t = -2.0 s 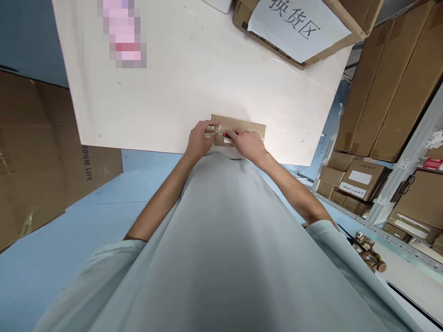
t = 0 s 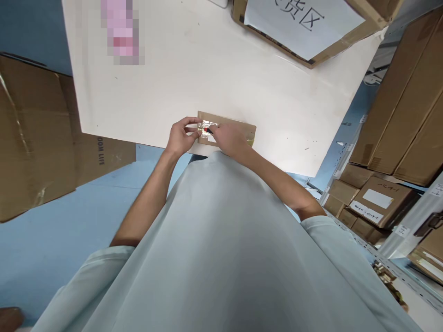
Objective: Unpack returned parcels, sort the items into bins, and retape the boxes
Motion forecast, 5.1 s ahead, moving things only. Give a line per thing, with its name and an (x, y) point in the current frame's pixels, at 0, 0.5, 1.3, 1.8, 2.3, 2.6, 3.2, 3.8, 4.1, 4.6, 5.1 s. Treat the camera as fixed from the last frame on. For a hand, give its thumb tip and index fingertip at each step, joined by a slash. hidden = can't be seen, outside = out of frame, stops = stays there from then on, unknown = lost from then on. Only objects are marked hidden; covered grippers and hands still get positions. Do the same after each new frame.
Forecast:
small cardboard parcel with yellow tape: (227, 130) (227, 131) (226, 131) (230, 134) (229, 133) (216, 132) (208, 130) (208, 127) (206, 128) stops
red and black utility knife: (211, 130) (225, 134) (245, 141) (264, 146) (264, 146) (249, 147) (227, 142) (208, 133) (213, 132) (195, 143) (185, 131)
left hand: (202, 133)/(201, 122) (202, 133)/(202, 122) (202, 131)/(202, 121) (205, 133)/(207, 123) (205, 131)/(204, 121) (189, 127)/(188, 118) (185, 123)/(179, 115) (187, 112)/(191, 109) (191, 113)/(192, 109) (190, 114)/(194, 111) (193, 116)/(195, 113)

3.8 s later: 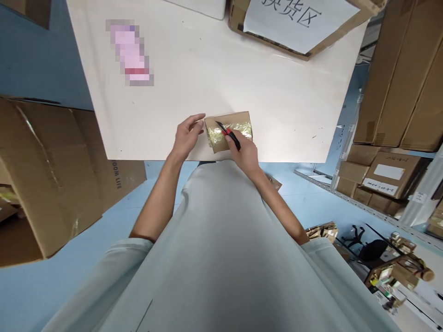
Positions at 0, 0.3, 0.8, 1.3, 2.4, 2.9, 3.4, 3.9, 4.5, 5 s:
red and black utility knife: (231, 136) (226, 136) (197, 148) (177, 134) (209, 148) (280, 144) (288, 129) (274, 128) (272, 131) (275, 117)
left hand: (208, 120)/(208, 118) (215, 121)/(213, 117) (214, 122)/(215, 118) (215, 123)/(215, 120) (215, 120)/(214, 118) (224, 120)/(223, 114) (248, 126)/(246, 125) (248, 126)/(247, 126) (246, 122)/(245, 123) (244, 124)/(245, 123)
right hand: (229, 136)/(225, 130) (233, 136)/(230, 131) (219, 152)/(220, 136) (215, 148)/(218, 138) (223, 159)/(217, 142) (251, 152)/(247, 138) (256, 141)/(254, 129) (253, 143)/(254, 130) (257, 148)/(257, 138) (251, 134)/(254, 124)

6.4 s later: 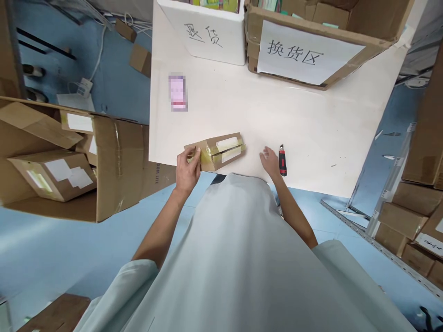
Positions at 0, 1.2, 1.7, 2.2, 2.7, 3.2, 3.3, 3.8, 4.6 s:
small cardboard parcel with yellow tape: (216, 151) (246, 148) (244, 152) (246, 150) (247, 150) (245, 152) (245, 151) (246, 151) (244, 147)
left hand: (202, 158)/(200, 149) (223, 152)/(222, 147) (223, 164)/(221, 143) (222, 161)/(220, 143) (227, 163)/(241, 154) (227, 156)/(234, 152) (222, 154)/(229, 149) (223, 152)/(226, 145) (260, 156)/(264, 153)
right hand: (261, 153)/(263, 147) (270, 156)/(271, 150) (264, 154)/(264, 141) (269, 136)/(273, 131) (266, 154)/(260, 153) (257, 161)/(257, 161) (265, 162)/(264, 161) (262, 165)/(267, 153) (255, 169)/(266, 140)

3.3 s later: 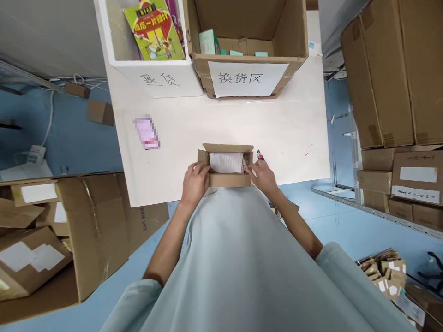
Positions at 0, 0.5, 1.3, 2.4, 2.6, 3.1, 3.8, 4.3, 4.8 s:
small cardboard parcel with yellow tape: (227, 165) (229, 165) (226, 162) (226, 174) stops
pink picture book with yellow back: hidden (245, 165) hidden (233, 153) (230, 153) (210, 145) (220, 135) (226, 136) (235, 138)
left hand: (206, 175)/(212, 168) (207, 173)/(208, 165) (242, 166)/(246, 162) (223, 158)/(215, 158) (216, 158)/(210, 159) (178, 125)/(188, 124) (169, 137)/(188, 133) (195, 159)/(198, 150) (228, 164)/(230, 152)
right hand: (248, 169)/(248, 169) (247, 173)/(248, 161) (242, 179)/(243, 150) (248, 162)/(252, 144) (251, 155)/(249, 152) (222, 169)/(232, 170) (219, 156)/(224, 154) (230, 152)/(235, 144) (225, 152)/(226, 148)

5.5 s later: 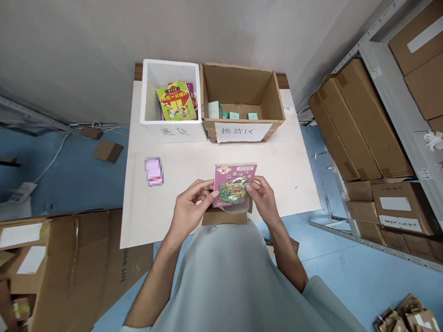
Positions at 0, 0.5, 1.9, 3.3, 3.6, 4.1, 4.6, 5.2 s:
small cardboard parcel with yellow tape: (226, 210) (226, 210) (226, 210) (226, 203) (225, 200) (257, 222) (322, 255) (319, 249)
pink picture book with yellow back: (233, 185) (234, 190) (229, 194) (182, 105) stops
left hand: (220, 192)/(217, 184) (213, 190)/(209, 197) (217, 200)/(214, 190) (209, 206)/(204, 200) (205, 207)/(206, 204) (237, 213)/(239, 209) (312, 238)/(313, 232) (307, 248)/(301, 246)
right hand: (247, 184)/(245, 181) (250, 187)/(249, 184) (239, 200)/(236, 194) unknown

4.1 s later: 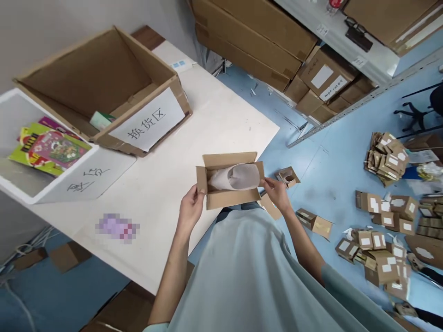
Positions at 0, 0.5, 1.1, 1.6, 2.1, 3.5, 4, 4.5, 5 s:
small cardboard parcel with yellow tape: (231, 179) (297, 157) (293, 156) hidden hidden hidden hidden hidden hidden
left hand: (205, 188)/(207, 184) (279, 153)/(279, 148) (281, 162)/(278, 165) (232, 200)/(232, 202) outside outside outside outside outside
right hand: (261, 179)/(258, 183) (323, 167)/(311, 169) (307, 162)/(299, 165) (252, 167)/(248, 168) (172, 280)/(176, 266) outside outside outside outside

